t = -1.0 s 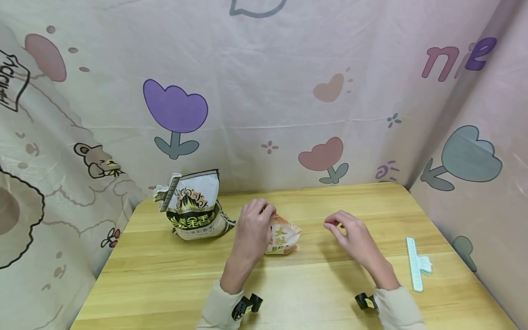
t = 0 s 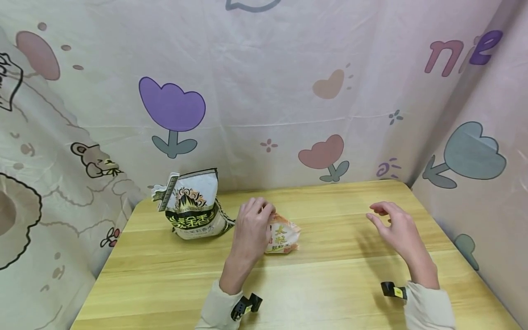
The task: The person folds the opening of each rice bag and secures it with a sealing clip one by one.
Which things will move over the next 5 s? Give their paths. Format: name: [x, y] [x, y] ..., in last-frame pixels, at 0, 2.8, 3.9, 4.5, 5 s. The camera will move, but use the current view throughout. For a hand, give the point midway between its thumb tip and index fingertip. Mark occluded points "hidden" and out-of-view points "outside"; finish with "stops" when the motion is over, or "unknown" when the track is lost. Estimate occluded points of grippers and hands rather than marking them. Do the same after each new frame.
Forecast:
light blue sealing clip: hidden hidden hidden [409, 254] [397, 237]

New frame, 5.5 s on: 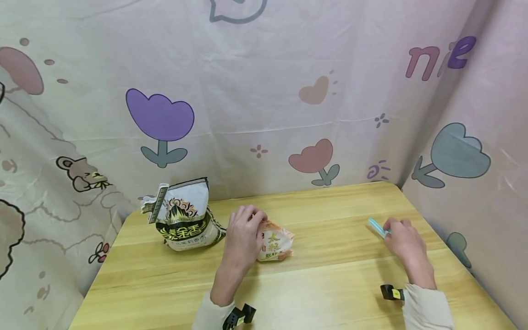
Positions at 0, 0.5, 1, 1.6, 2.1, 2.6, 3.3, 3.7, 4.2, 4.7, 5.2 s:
light blue sealing clip: [384, 233] [381, 230] [379, 228] [375, 225] [372, 223] [362, 220] [349, 223] [344, 221] [336, 223] [329, 224] [321, 227]
right hand: [386, 235] [384, 232] [382, 230] [378, 226] [373, 223] [365, 220] [349, 221] [346, 221] [338, 222] [330, 223] [322, 226]

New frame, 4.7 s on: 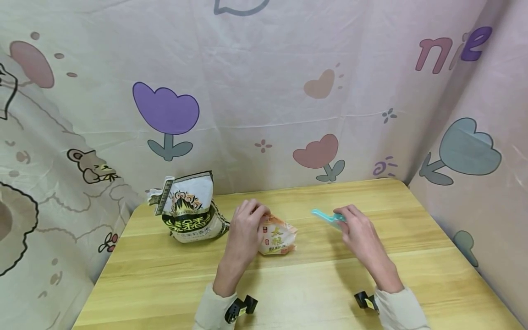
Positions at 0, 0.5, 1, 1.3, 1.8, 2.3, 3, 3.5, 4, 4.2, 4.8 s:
light blue sealing clip: [332, 220] [324, 222] [316, 226] [312, 228] [306, 230] [302, 229] [292, 226] [290, 226] [286, 224] [285, 224] [281, 224]
right hand: [334, 219] [325, 221] [318, 225] [315, 227] [308, 228] [304, 228] [294, 224] [292, 223] [289, 221] [287, 221] [282, 221]

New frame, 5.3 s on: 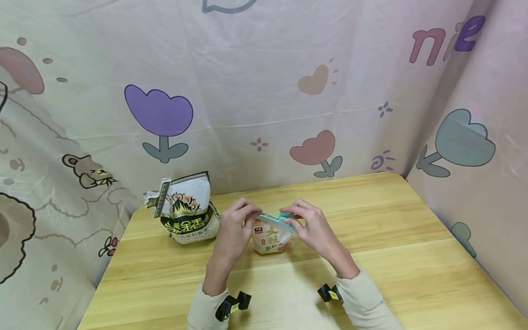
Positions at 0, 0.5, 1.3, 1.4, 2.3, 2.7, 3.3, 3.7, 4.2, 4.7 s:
small white and orange rice bag: [270, 236] [270, 236] [266, 236] [266, 236] [266, 234] [268, 231] [266, 223] [263, 212] [263, 209] hidden
light blue sealing clip: [278, 221] [277, 219] [271, 219] [271, 219] [266, 214] [265, 210] [263, 202] [260, 192] [259, 189] hidden
left hand: [254, 214] [253, 214] [250, 219] [250, 219] [251, 214] [251, 210] [249, 200] [246, 192] [245, 189] unknown
right hand: [278, 219] [275, 219] [263, 222] [263, 222] [262, 217] [262, 214] [259, 204] [256, 195] [256, 192] unknown

